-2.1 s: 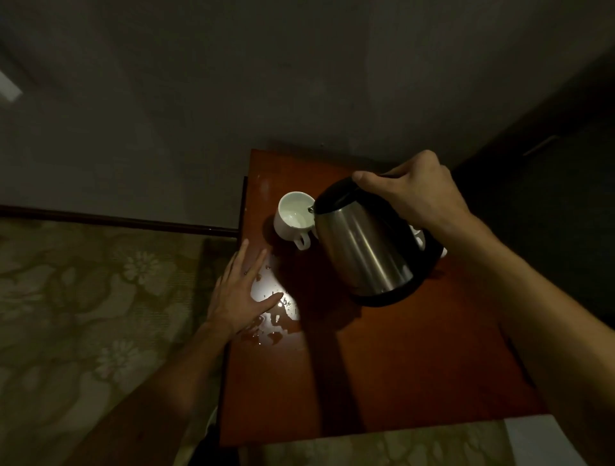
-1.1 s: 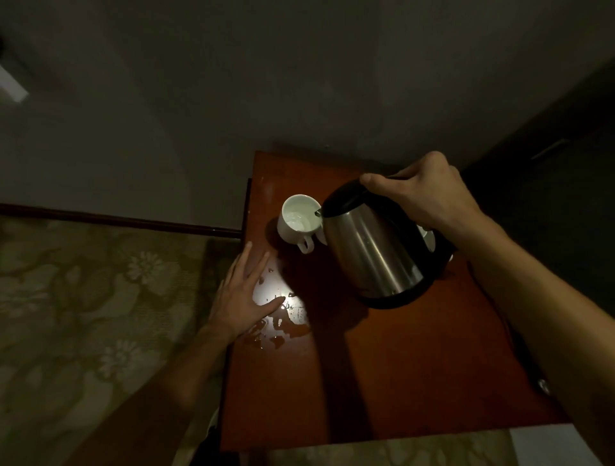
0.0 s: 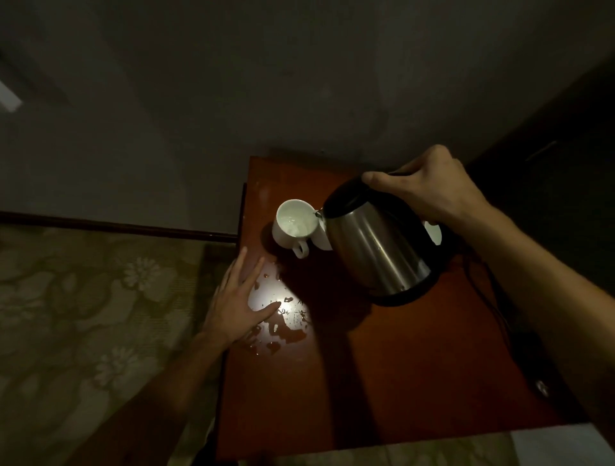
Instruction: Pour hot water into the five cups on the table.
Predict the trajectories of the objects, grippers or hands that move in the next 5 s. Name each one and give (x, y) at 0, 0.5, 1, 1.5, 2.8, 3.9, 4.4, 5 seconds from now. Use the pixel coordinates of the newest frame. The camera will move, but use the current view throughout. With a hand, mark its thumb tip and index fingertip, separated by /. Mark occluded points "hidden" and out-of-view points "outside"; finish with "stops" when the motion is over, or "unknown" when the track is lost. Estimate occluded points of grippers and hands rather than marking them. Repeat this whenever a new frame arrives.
right hand: (367, 172)/(384, 191) (368, 172)/(387, 190) (368, 172)/(389, 189) (368, 172)/(387, 190) (368, 171)/(391, 189) (368, 168)/(391, 180) (370, 171)/(395, 182) (365, 169)/(391, 177)

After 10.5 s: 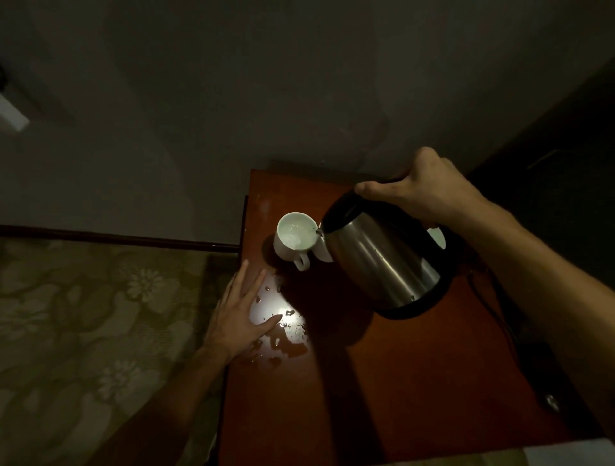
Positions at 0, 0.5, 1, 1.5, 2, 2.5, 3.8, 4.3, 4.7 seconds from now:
right hand: (355, 185)/(389, 174) (354, 190)/(386, 182) (352, 188)/(382, 172) (352, 193)/(387, 184) (352, 193)/(384, 190) (350, 191)/(382, 177) (344, 189)/(380, 174) (345, 185)/(383, 165) (343, 188)/(378, 170)

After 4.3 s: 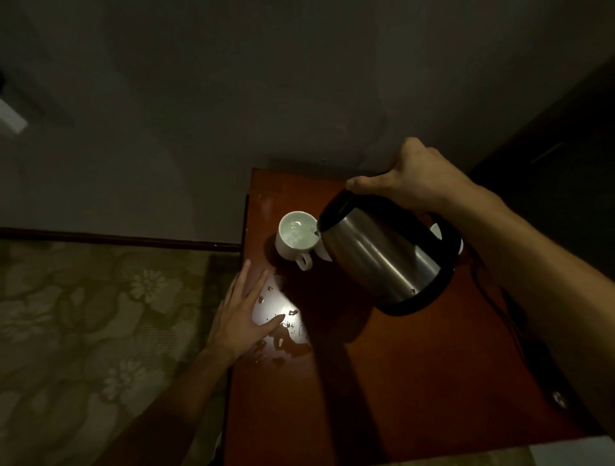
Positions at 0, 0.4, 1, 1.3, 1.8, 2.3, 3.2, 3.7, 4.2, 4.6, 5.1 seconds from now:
right hand: (347, 183)/(385, 162) (345, 186)/(381, 167) (342, 186)/(375, 166) (342, 186)/(378, 162) (341, 185)/(378, 158) (337, 187)/(370, 166) (340, 190)/(375, 175) (340, 186)/(374, 168) (341, 183)/(375, 167) (342, 188)/(380, 166) (336, 187)/(373, 165)

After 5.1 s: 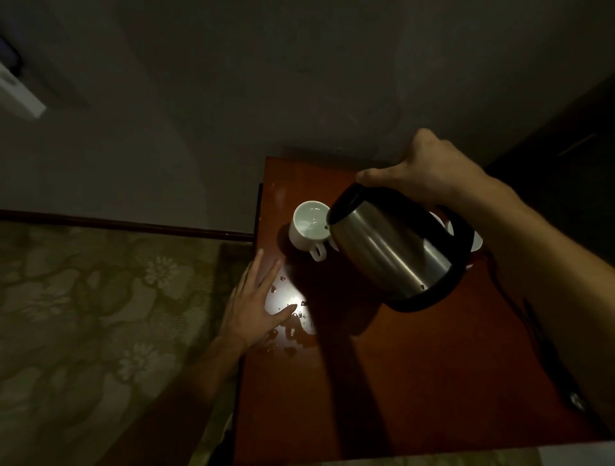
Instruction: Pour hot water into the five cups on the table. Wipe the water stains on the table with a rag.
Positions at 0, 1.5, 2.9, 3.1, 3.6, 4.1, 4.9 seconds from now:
stainless steel electric kettle: (394, 245) (425, 257) (523, 307) (526, 304) stops
left hand: (296, 306)/(278, 256) (340, 276)/(328, 230) (561, 335)/(535, 279) (563, 341)/(537, 280) outside outside outside
right hand: (356, 176)/(394, 154) (519, 214)/(505, 213) (588, 317)/(592, 312) (598, 317)/(599, 308) outside outside outside

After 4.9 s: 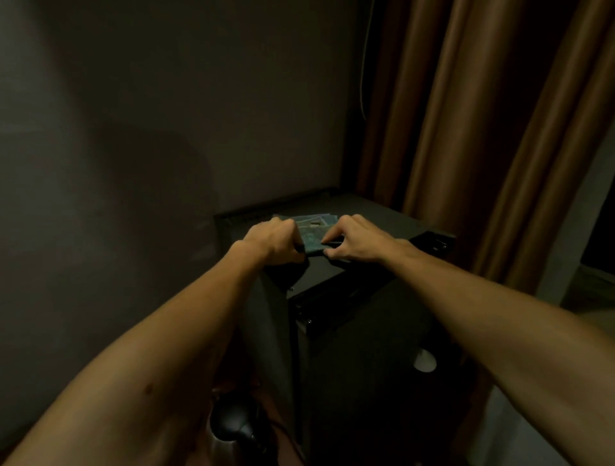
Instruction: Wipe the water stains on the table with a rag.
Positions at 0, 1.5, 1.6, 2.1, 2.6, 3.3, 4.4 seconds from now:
blue-green folded rag: (313, 232) outside outside outside outside outside outside
left hand: (301, 256)/(298, 243) outside outside outside outside outside outside
right hand: (325, 251)/(320, 244) outside outside outside outside outside outside

